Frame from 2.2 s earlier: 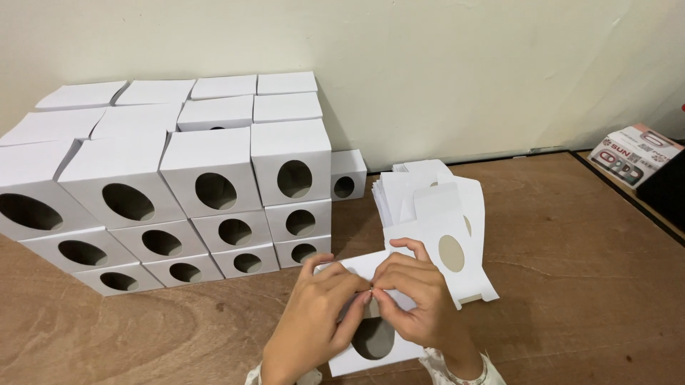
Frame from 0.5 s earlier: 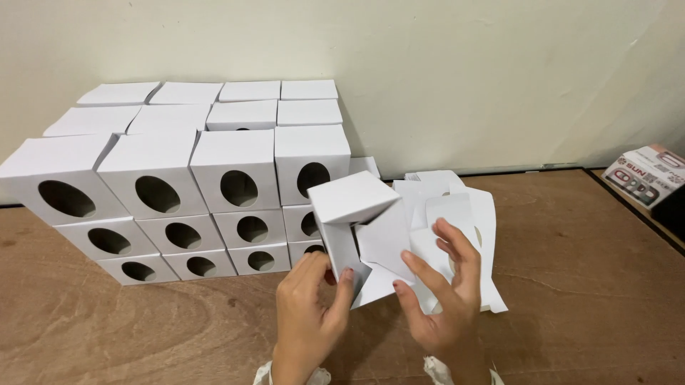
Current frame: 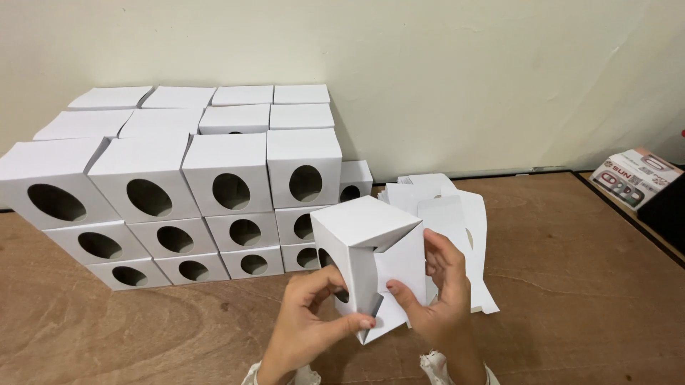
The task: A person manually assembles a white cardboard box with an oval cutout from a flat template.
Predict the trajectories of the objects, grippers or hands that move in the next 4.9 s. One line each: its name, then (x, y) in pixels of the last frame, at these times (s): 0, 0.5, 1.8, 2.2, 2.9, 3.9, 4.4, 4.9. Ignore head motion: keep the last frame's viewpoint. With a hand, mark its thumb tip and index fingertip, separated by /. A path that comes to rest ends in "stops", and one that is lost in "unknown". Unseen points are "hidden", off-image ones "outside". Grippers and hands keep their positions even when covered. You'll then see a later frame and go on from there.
white cardboard box with oval cutout: (369, 265) (355, 233) (439, 198) (379, 154) (355, 152) stops
white cardboard box template with oval cutout: (447, 241) (447, 241) (447, 241) (447, 241) (447, 241) (443, 268) (436, 253) (452, 247)
left hand: (375, 322)/(362, 298) (366, 293)/(353, 298) (393, 299)/(393, 269) (396, 307)/(391, 281) (368, 202)/(355, 181) (401, 265)/(399, 267) (402, 239)/(390, 227) (394, 239)/(395, 245)
right hand: (392, 285)/(429, 234) (405, 289)/(429, 239) (468, 226)/(507, 191) (384, 187)/(408, 154) (365, 181)/(370, 150) (425, 265)/(428, 248) (418, 245)/(451, 221) (438, 237)/(458, 231)

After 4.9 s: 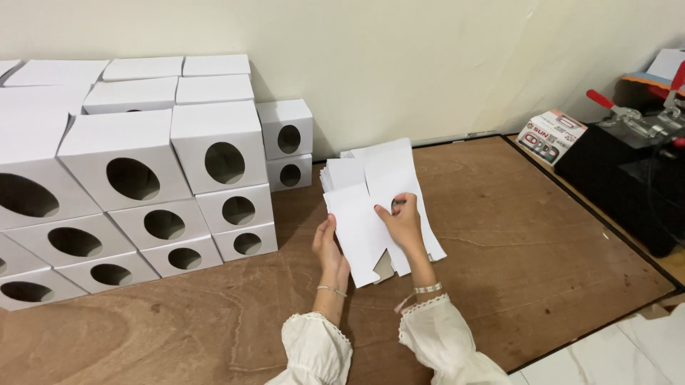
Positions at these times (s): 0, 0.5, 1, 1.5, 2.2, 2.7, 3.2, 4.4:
white cardboard box template with oval cutout: (385, 217) (391, 209) (303, 246) (299, 226) (284, 228) (305, 236) (276, 241) (280, 246)
left hand: (332, 216)/(334, 222) (342, 206)/(335, 181) (236, 336)/(234, 199) (240, 268)/(254, 246) (186, 236)/(197, 269) (206, 258)/(213, 294) (296, 310)/(263, 215) (303, 294)/(279, 222)
right hand: (376, 208)/(396, 201) (395, 189)/(393, 173) (319, 239)/(313, 241) (340, 259)/(328, 203) (355, 199)/(354, 221) (387, 202)/(385, 233) (406, 229)/(415, 217) (287, 256)/(303, 278)

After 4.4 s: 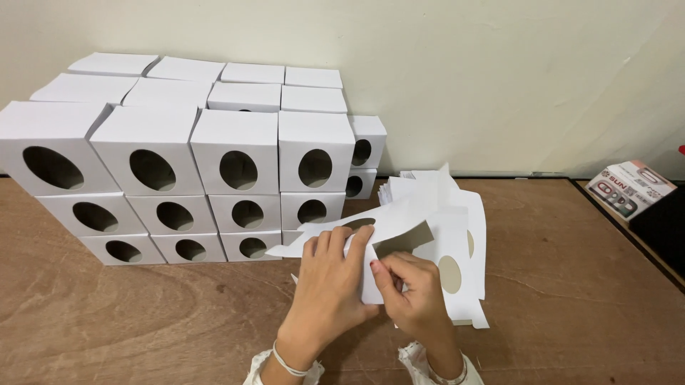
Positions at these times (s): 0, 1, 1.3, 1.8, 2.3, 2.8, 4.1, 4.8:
white cardboard box template with oval cutout: (364, 251) (362, 269) (361, 270) (356, 268) (340, 262) (362, 279) (370, 321) (379, 331)
left hand: (375, 302)/(369, 229) (361, 336)/(365, 237) (363, 328)/(364, 235) (353, 326)/(352, 234) (341, 319)/(336, 231) (363, 349)/(366, 244) (371, 279)/(367, 286) (353, 278)/(375, 279)
right hand: (376, 262)/(387, 287) (389, 254)/(394, 235) (399, 239)/(408, 254) (400, 243)/(407, 264) (391, 257)/(395, 270) (405, 256)/(420, 237) (383, 279)/(377, 260) (420, 269)/(406, 277)

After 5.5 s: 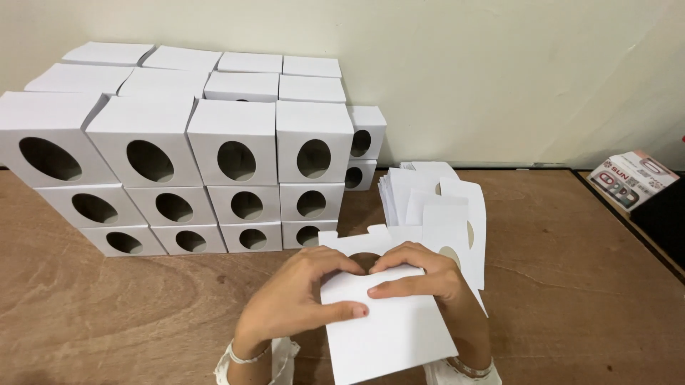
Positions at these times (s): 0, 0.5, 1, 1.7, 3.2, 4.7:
white cardboard box template with oval cutout: (380, 305) (374, 287) (381, 295) (360, 243) (385, 201) (395, 306)
left hand: (369, 313)/(367, 277) (378, 299)/(377, 285) (366, 306)/(389, 294) (410, 308)/(343, 200) (373, 273)/(330, 210) (322, 264)/(327, 299)
right hand: (377, 295)/(366, 292) (393, 297)/(382, 278) (418, 298)/(391, 292) (415, 233)/(408, 205) (413, 251)/(427, 195) (456, 230)/(447, 251)

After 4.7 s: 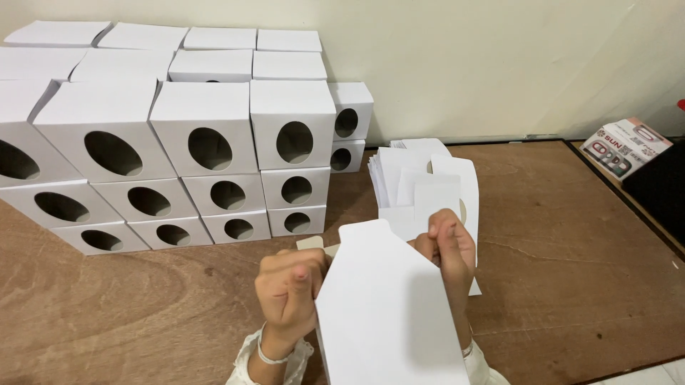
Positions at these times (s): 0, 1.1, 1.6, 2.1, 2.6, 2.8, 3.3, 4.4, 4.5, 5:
white cardboard box template with oval cutout: (383, 305) (377, 300) (381, 302) (366, 279) (365, 265) (361, 256) (377, 235) (356, 261) (352, 254) (341, 290)
left hand: (300, 268)/(310, 302) (303, 225)/(329, 262) (312, 241)/(306, 282) (353, 267)/(334, 279) (384, 321)/(337, 289) (379, 291)/(336, 280) (375, 280)/(363, 270) (366, 290)/(345, 299) (369, 304)/(354, 305) (309, 262)/(328, 224)
right hand: (446, 220)/(437, 242) (464, 239)/(452, 276) (440, 244)/(429, 278) (421, 246)/(419, 246) (370, 308)/(381, 230) (366, 295)/(374, 241) (372, 280)/(378, 270) (364, 295)/(364, 296) (372, 298)/(374, 304) (370, 332)/(371, 334)

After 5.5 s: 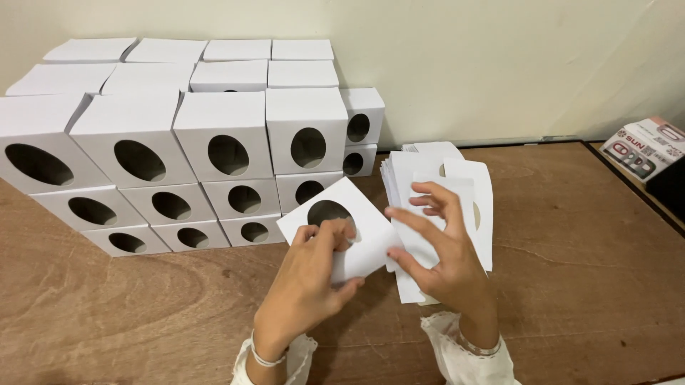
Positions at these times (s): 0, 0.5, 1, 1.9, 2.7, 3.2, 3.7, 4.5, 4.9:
white cardboard box template with oval cutout: (340, 230) (376, 283) (351, 262) (374, 282) (386, 288) (382, 291) (367, 269) (354, 256) (357, 251)
left hand: (358, 284)/(350, 239) (349, 276)/(350, 268) (313, 243)/(321, 247) (337, 258)/(344, 265) (366, 257)/(369, 272) (381, 262)/(375, 267) (332, 249)/(320, 262) (330, 247)/(337, 210) (346, 246)/(356, 213)
right hand: (388, 250)/(388, 214) (385, 269)/(385, 266) (373, 234)/(379, 226) (385, 245)/(379, 247) (399, 260)/(392, 255) (399, 254)/(392, 267) (399, 248)/(390, 235) (373, 260)/(375, 234) (360, 274)/(371, 248)

